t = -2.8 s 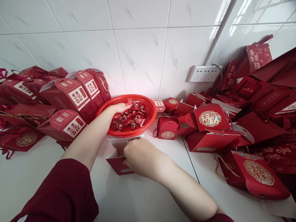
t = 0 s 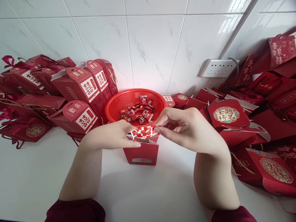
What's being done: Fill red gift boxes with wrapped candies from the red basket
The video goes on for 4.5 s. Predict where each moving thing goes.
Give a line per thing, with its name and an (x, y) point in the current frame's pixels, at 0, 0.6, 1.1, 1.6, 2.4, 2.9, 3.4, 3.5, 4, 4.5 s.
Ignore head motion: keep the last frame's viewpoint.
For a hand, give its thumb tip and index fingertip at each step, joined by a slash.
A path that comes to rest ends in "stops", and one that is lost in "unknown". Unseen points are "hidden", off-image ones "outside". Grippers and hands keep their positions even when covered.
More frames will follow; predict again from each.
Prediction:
red gift box with oval window: (141, 152) (147, 143) (146, 157) (146, 158) (140, 157) (146, 172) (139, 162) (137, 159) (141, 144) (142, 142)
red and white floral candy packet: (144, 132) (178, 192) (147, 140) (143, 146) (136, 158) hidden hidden hidden hidden hidden
shiny red wrapped candy: hidden hidden hidden hidden hidden hidden hidden hidden (155, 106) (141, 121)
left hand: (139, 144)/(141, 143) (143, 144)/(140, 148) (147, 134)/(133, 145) (138, 140)/(127, 144) (136, 142)/(131, 154) (130, 156)/(138, 173) (136, 145)/(126, 155) (135, 140)/(130, 149) (141, 123)/(139, 127) (140, 124)/(133, 130)
right hand: (161, 130)/(158, 131) (183, 162)/(183, 176) (163, 135)/(164, 139) (157, 141)/(157, 144) (144, 111)/(143, 112) (137, 125)/(135, 122) unknown

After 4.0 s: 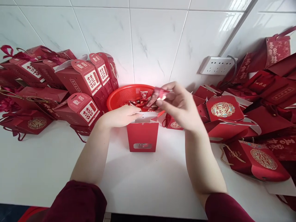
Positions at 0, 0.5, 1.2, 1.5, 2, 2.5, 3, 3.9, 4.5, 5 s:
red gift box with oval window: (143, 134) (144, 133) (145, 129) (144, 130) (148, 133) (147, 134) (148, 135) (148, 135) (130, 160) (41, 146)
shiny red wrapped candy: (158, 97) (144, 112) hidden hidden hidden hidden hidden hidden hidden hidden
left hand: (143, 115)/(141, 120) (142, 116)/(136, 122) (143, 108)/(141, 112) (139, 108)/(138, 111) (145, 120)/(145, 119) (140, 125)/(134, 127) unknown
right hand: (158, 100)/(156, 92) (150, 112)/(144, 112) (154, 108)/(146, 109) (157, 105)/(151, 106) (159, 118)/(156, 120) (160, 119)/(153, 116) (153, 120)/(167, 123) (157, 125)/(164, 128) (143, 145)/(135, 145) (168, 126)/(161, 123)

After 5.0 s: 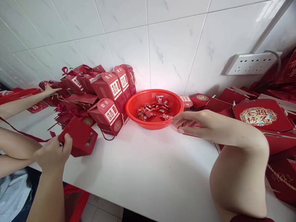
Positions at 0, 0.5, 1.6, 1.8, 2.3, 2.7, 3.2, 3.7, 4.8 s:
red gift box with oval window: (80, 137) (83, 122) hidden hidden hidden hidden hidden hidden hidden
small red gift box with gold emblem and white flaps: (191, 125) (191, 125) (191, 125) (191, 125) (200, 121) (187, 136) (175, 145) (170, 141) (166, 145)
left hand: (69, 138)/(61, 146) (90, 115)/(89, 119) (92, 101)/(91, 110) (78, 96)/(76, 97) (169, 146)/(174, 145) (168, 146)/(167, 129) (164, 147)/(167, 144) (167, 156)/(172, 156) (166, 165)/(172, 149)
right hand: (181, 129)/(174, 126) (177, 128)/(172, 126) (177, 124)/(172, 123) (180, 121)/(175, 120) (202, 112)/(200, 109) (180, 127)/(183, 129) (172, 144)/(172, 149) (171, 138)/(168, 138) (180, 140)/(175, 144)

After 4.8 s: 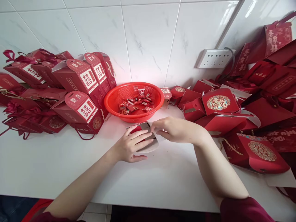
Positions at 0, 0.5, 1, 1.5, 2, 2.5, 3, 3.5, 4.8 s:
small red gift box with gold emblem and white flaps: (144, 137) (149, 129) (154, 132) (152, 135) (149, 136) (150, 135) (150, 142) (149, 148) (146, 148)
left hand: (148, 157)/(153, 141) (132, 143)/(140, 134) (134, 135)/(143, 132) (139, 142)/(146, 140) (147, 150)/(152, 151) (145, 149)/(148, 140) (141, 142)/(141, 122) (142, 146)/(146, 128) (138, 141)/(143, 129)
right hand: (159, 131)/(155, 135) (165, 122)/(165, 125) (162, 127)/(168, 128) (160, 127)/(164, 130) (154, 127)/(158, 125) (163, 135)/(156, 134) (165, 147)/(153, 136) (161, 156)/(145, 131) (155, 157)/(148, 138)

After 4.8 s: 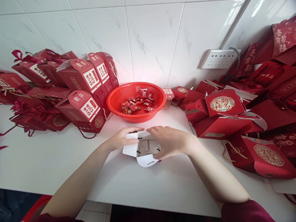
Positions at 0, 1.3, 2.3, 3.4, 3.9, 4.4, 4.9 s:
small red gift box with gold emblem and white flaps: (147, 148) (151, 143) stops
black and red wrapped candy: hidden hidden hidden (127, 104) (134, 95) (155, 112) (151, 113)
left hand: (139, 140)/(144, 129) (129, 107)/(126, 102) (149, 134)/(153, 132) (130, 108)/(126, 106) (142, 102)/(134, 99) (153, 116)/(152, 110) (149, 106)/(149, 114)
right hand: (156, 158)/(149, 138) (165, 126)/(160, 122) (177, 120)/(169, 118) (169, 122)/(164, 119) (168, 116)/(165, 118) (162, 113)/(160, 112) (164, 119)/(162, 123)

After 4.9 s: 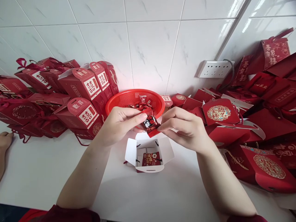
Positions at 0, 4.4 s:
black and red wrapped candy: (150, 124) (142, 153)
right hand: (163, 129)/(160, 134) (153, 112)/(153, 107)

